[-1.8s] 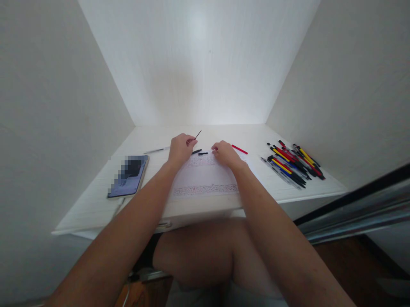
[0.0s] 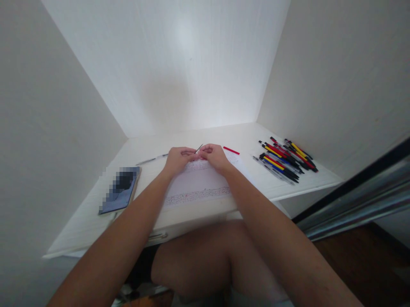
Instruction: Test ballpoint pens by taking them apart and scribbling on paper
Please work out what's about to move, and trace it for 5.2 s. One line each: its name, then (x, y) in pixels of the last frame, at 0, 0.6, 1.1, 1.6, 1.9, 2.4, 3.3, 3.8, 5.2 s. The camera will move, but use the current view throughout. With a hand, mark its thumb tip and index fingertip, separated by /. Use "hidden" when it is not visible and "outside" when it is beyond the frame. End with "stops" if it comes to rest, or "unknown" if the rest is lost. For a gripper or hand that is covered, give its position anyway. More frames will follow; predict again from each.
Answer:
red pen barrel: (231, 150) (231, 150) (231, 150) (231, 150) (231, 150) (231, 150) (231, 150) (220, 145) (209, 149)
thin ink refill: (198, 149) (195, 146) (194, 145) (195, 146) (195, 147) (196, 147) (191, 143) (194, 144) (196, 147)
left hand: (199, 157)/(197, 153) (197, 154)/(195, 151) (196, 152)/(193, 149) (197, 153)/(195, 150) (198, 153)/(195, 150) (198, 154)/(196, 151) (196, 149)/(192, 146) (197, 152)/(194, 149) (198, 153)/(196, 151)
right hand: (198, 153)/(198, 153) (200, 152)/(200, 149) (201, 152)/(202, 148) (202, 149)/(200, 145) (199, 150)/(201, 148) (201, 148)/(203, 146) (206, 151)/(206, 147) (229, 148)/(223, 147) (217, 150)/(207, 150)

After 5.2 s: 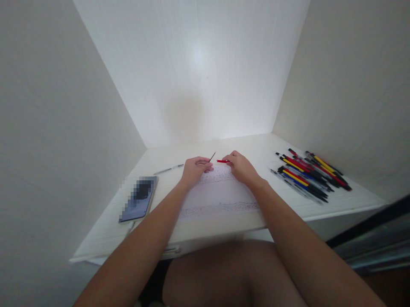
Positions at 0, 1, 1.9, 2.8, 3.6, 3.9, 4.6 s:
red pen barrel: (224, 161) (227, 160) (223, 165) (221, 166) (218, 167) (221, 159) (230, 154)
thin ink refill: (211, 159) (210, 162) (209, 166) (208, 163) (205, 153) (223, 142) (218, 147)
black pen grip tip: hidden hidden hidden (205, 168) (205, 168) (205, 168) (203, 156)
left hand: (213, 165)/(211, 163) (210, 166)/(210, 165) (211, 167)/(210, 166) (207, 160)/(201, 159) (213, 157)/(212, 158) (211, 159)/(208, 158) (198, 159)/(200, 159)
right hand: (232, 162)/(222, 162) (232, 163)/(226, 162) (232, 165)/(222, 166) (226, 166)/(219, 167) (217, 169)/(214, 170) (218, 163)/(216, 163) (231, 157)/(227, 156)

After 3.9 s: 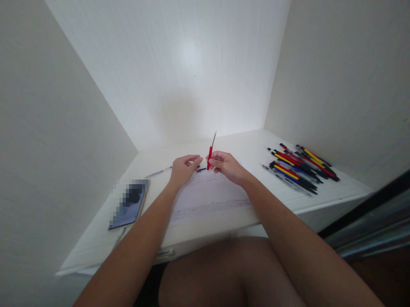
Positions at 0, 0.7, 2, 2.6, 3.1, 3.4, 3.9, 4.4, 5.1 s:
red pen barrel: (209, 158) (220, 153) (216, 159) (216, 160) (212, 159) (209, 159) (211, 164) (207, 159) (205, 161)
thin ink refill: (213, 141) (209, 146) (204, 157) (204, 158) hidden hidden hidden hidden hidden
black pen grip tip: (197, 167) (194, 156) (192, 155) (195, 156) (201, 158) stops
left hand: (202, 158)/(200, 158) (190, 159)/(192, 158) (188, 153)/(191, 155) (190, 155)/(192, 157) (198, 157)/(197, 160) (196, 154)/(195, 164) (195, 153)/(196, 158) (195, 152)/(193, 157) (194, 154)/(191, 157)
right hand: (209, 161)/(207, 162) (223, 155)/(219, 155) (221, 160)/(217, 160) (221, 160)/(216, 160) (218, 159)/(213, 161) (218, 158)/(212, 160) (215, 158)/(209, 164) (209, 158)/(212, 168) (210, 162)/(210, 171)

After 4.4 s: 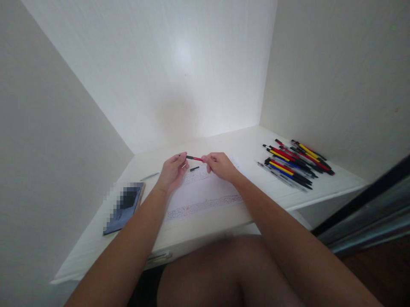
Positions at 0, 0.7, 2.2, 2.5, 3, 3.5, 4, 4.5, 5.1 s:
red pen barrel: (201, 159) (199, 161) (189, 161) stops
black pen grip tip: (190, 157) (188, 158) (175, 153) (176, 153) (173, 155) stops
right hand: (202, 158)/(206, 168) (204, 162)/(204, 171) (201, 170)/(197, 169) (196, 169)/(196, 170) (198, 164)/(197, 164) (198, 162)/(200, 161) (197, 163)/(200, 163) (195, 164)/(199, 165) (194, 165)/(199, 165)

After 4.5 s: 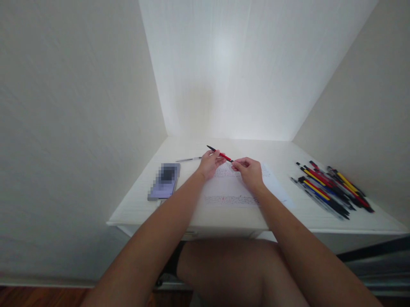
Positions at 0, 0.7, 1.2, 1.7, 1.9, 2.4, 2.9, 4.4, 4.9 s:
red pen barrel: (225, 156) (225, 156) (226, 159) (235, 162) (239, 163) (241, 164) hidden (287, 214) (297, 217)
black pen grip tip: (211, 148) (211, 149) (215, 148) (234, 155) (244, 159) (246, 161) hidden (289, 194) (293, 197)
right hand: (234, 162)/(234, 163) (232, 162)/(234, 163) (229, 165)/(233, 163) (178, 176)/(182, 160) (175, 171)/(174, 155) (167, 185)/(168, 169) (228, 154)/(225, 145) (286, 203)/(281, 194) (293, 204)/(289, 188)

